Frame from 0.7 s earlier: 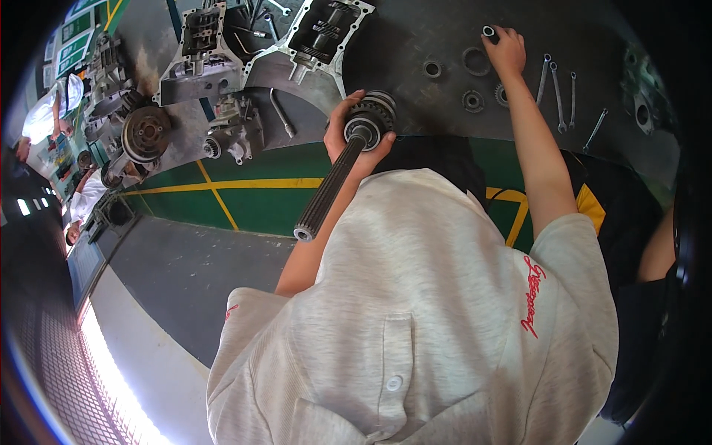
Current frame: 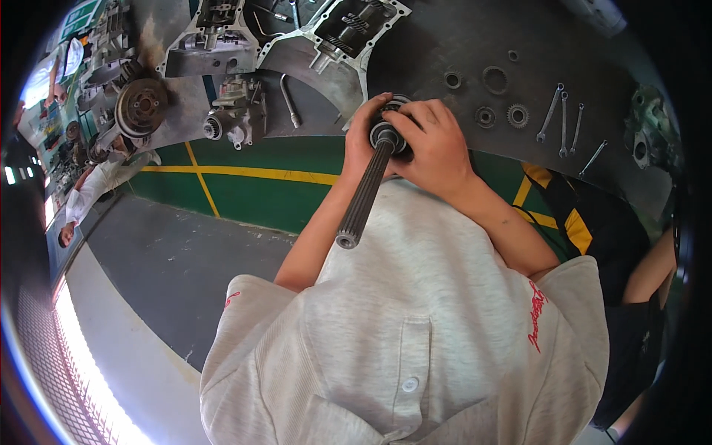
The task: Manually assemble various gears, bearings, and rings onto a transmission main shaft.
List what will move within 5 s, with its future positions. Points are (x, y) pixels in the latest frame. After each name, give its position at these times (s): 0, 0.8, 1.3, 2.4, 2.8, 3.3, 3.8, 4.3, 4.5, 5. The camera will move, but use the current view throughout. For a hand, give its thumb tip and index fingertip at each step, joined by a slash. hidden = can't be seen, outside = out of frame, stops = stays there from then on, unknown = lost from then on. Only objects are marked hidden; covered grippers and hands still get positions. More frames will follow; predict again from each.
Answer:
splined main shaft with gears: (373, 172) (434, 153) (437, 152) (434, 149) (434, 140) (442, 129) (434, 125) (443, 121) (441, 117) (423, 115)
large ball bearing: (387, 137) (398, 226) (394, 221) (460, 177) (404, 214) (368, 200) (377, 166) (394, 116) (399, 110) (399, 110)
small steel sleeve: (500, 85) (417, 252) (419, 244) (487, 184) (434, 252) (392, 238) (409, 190) hidden hidden hidden
left hand: (412, 143)/(383, 98) (430, 144)/(398, 96) (424, 141)/(396, 94) (428, 143)/(398, 93) (426, 137)/(394, 90) (424, 135)/(393, 86) (427, 130)/(395, 85) (427, 127)/(395, 81) (424, 126)/(393, 80) (417, 121)/(391, 80)
right hand: (393, 152)/(390, 117) (405, 237)/(378, 179) (400, 248)/(375, 179) (453, 198)/(457, 147) (411, 254)/(397, 168) (381, 240)/(352, 157) (394, 194)/(350, 131) (407, 131)/(390, 97) (414, 126)/(397, 91) (402, 132)/(402, 88)

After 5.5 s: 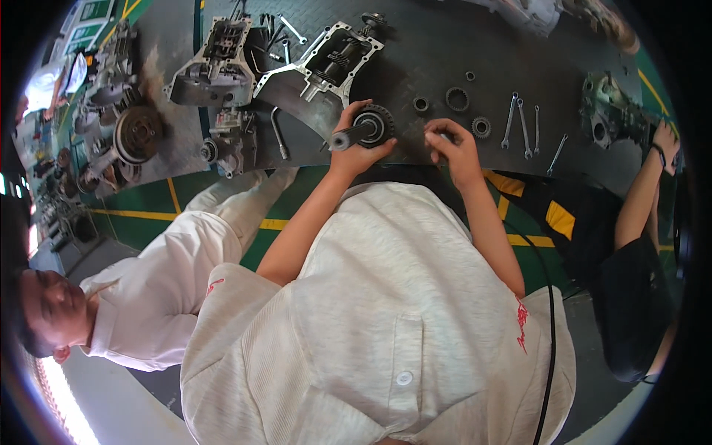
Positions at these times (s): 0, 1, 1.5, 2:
splined main shaft with gears: (358, 132) (329, 137) (340, 144) (346, 154)
small steel sleeve: (444, 138) (469, 124) (476, 120) (483, 115)
left hand: (393, 144)/(367, 103) (368, 120)/(366, 112) (370, 120)/(370, 117) (390, 136)/(372, 116)
right hand: (426, 133)/(425, 134) (372, 127)/(373, 110) (468, 114)/(468, 112) (479, 111)/(472, 114)

